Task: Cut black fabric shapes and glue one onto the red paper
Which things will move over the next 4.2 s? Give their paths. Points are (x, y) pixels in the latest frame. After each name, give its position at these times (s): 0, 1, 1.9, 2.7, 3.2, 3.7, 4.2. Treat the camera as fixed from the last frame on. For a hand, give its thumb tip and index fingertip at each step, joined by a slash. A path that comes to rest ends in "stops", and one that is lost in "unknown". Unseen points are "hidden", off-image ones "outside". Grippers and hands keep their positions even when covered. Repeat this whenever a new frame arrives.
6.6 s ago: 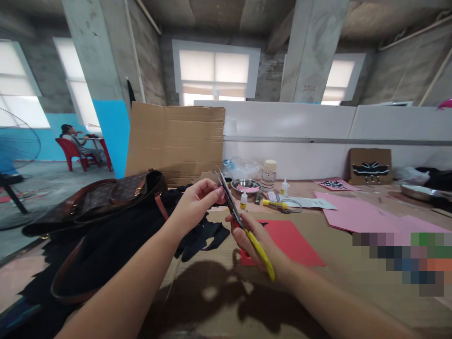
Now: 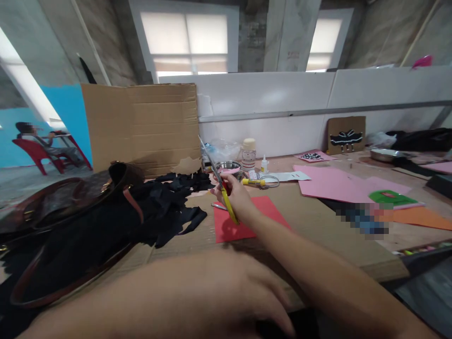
yellow-handled scissors: (222, 186) (221, 187) (215, 206) stops
small pink cutout: hidden (208, 195) (191, 184) (188, 185) stops
left hand: outside (211, 197)/(211, 202) (188, 184)/(191, 189) (186, 185)/(186, 192) stops
right hand: (213, 192)/(215, 179) (204, 196)/(210, 182) (199, 213)/(205, 207) (196, 218)/(203, 209) stops

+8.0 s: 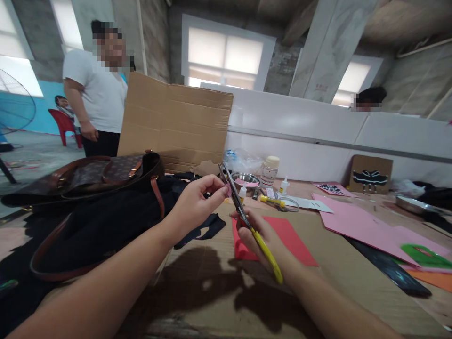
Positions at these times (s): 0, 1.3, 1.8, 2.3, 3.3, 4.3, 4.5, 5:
yellow-handled scissors: (248, 223) (249, 220) (258, 213) (253, 216) (250, 221) stops
small pink cutout: (229, 190) (231, 193) (242, 220) (243, 216) (233, 189) stops
left hand: (231, 187)/(226, 196) (231, 193)/(229, 200) (244, 223)/(244, 233) (243, 220)/(245, 224) (239, 190)/(232, 195) (236, 190)/(228, 195) stops
right hand: (234, 227)/(230, 216) (235, 224)/(234, 215) (240, 220)/(245, 205) (237, 221)/(241, 208) (239, 224)/(234, 218) stops

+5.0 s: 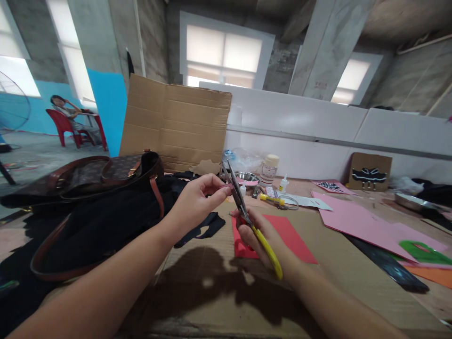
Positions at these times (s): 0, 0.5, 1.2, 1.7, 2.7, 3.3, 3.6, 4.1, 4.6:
yellow-handled scissors: (249, 219) (262, 216) (265, 214) (251, 218) (249, 221) (268, 199) (286, 220) (296, 219) (300, 219)
small pink cutout: (230, 188) (234, 200) (244, 209) (233, 191) (229, 187) (229, 190) hidden hidden hidden
glue stick: (273, 200) (273, 200) (273, 200) (273, 200) (273, 200) (273, 200) (273, 200) (273, 200) (268, 191)
left hand: (235, 188)/(227, 193) (242, 203)/(236, 208) (244, 212)/(241, 217) (237, 193)/(230, 196) (232, 185)/(226, 191) (232, 193)/(225, 199) (234, 233)/(233, 237) (223, 231)/(222, 235) (224, 232)/(223, 238)
right hand: (238, 225)/(232, 217) (240, 214)/(245, 204) (241, 217)/(246, 205) (235, 223)/(235, 212) (234, 227)/(232, 216) (253, 205)/(256, 201) (284, 228)/(280, 218) (294, 210)/(289, 208) (263, 198)/(264, 192)

